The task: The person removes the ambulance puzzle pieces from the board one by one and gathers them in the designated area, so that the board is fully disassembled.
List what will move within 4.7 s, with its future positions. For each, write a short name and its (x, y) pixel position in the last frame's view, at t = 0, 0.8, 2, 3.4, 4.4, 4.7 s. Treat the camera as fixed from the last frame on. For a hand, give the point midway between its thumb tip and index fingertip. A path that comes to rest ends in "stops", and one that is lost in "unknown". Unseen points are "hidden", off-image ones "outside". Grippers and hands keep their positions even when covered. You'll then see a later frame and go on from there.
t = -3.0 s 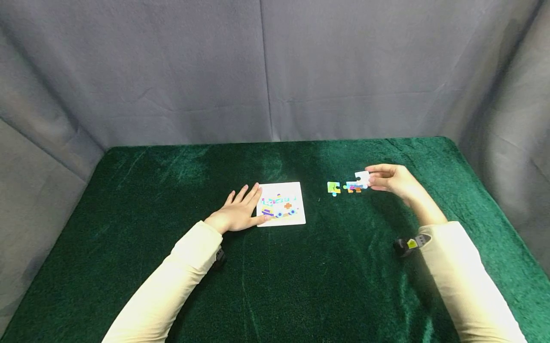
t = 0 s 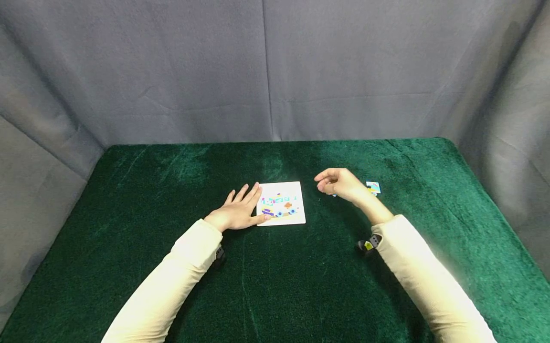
right hand: (317, 184) (278, 199) (270, 203) (271, 196) stops

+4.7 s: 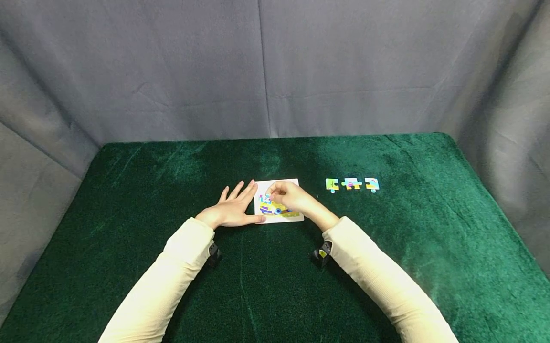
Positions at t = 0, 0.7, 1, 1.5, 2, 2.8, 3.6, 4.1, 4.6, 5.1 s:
blue and purple edge puzzle piece: (266, 199) (265, 197) (266, 196) (267, 193) (288, 185) (329, 184) (334, 195) stops
right hand: (271, 196) (272, 195) (272, 193) (273, 189) (294, 179) (333, 180) (338, 192) (338, 194) (339, 193) (343, 191)

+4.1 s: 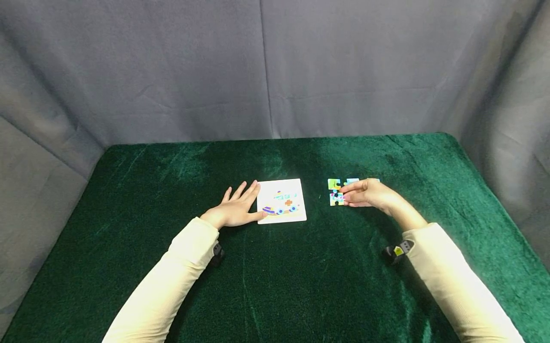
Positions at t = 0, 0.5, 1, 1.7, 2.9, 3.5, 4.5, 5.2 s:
right hand: (340, 194) (342, 193) (345, 191) (323, 181) (282, 197) (282, 198) (282, 197) (284, 191)

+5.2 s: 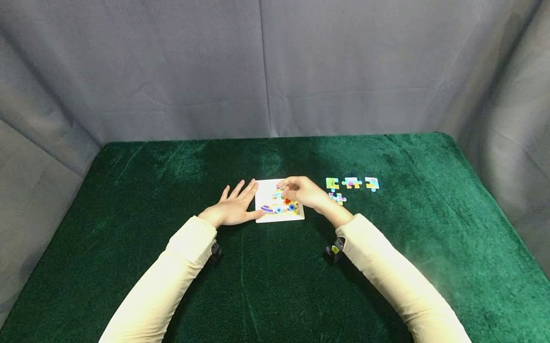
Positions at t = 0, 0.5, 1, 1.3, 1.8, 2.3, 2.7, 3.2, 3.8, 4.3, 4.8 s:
white and blue centre puzzle piece: (278, 194) (282, 193) (302, 190) (325, 186) (348, 185) (356, 193) stops
right hand: (282, 190) (284, 192) (305, 184) (327, 181) (350, 180) (356, 188) (355, 192) (357, 190) (359, 185) (348, 177) (323, 179)

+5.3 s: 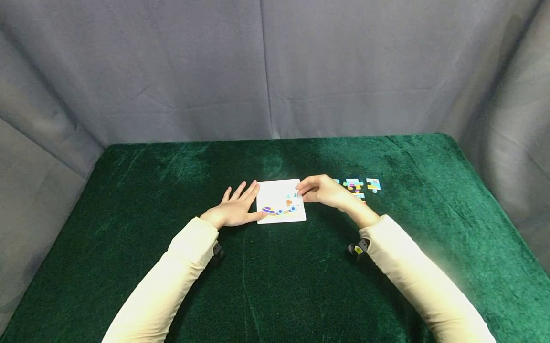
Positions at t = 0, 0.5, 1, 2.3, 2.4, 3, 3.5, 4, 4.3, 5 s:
red cross edge puzzle piece: (292, 199) (292, 199) (293, 200) (293, 199) (293, 199) (295, 192) (325, 183) (356, 182) (368, 188) (378, 199)
right hand: (300, 193) (293, 197) (292, 199) (294, 194) (294, 194) (300, 188) (328, 178) (358, 179) (367, 183) (375, 193)

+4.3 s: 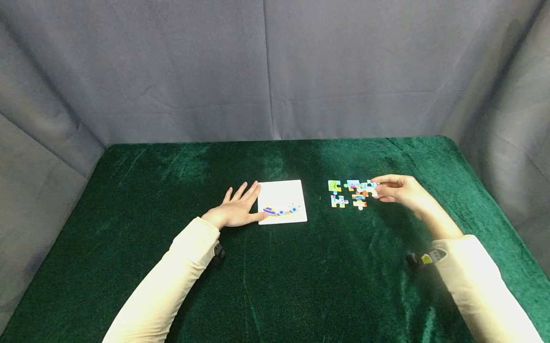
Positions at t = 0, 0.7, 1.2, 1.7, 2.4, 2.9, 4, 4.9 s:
red cross edge puzzle piece: (369, 190) (379, 200) stops
right hand: (368, 185) (376, 195) (379, 195) (382, 194) (347, 188) (316, 194) (277, 207) (272, 209)

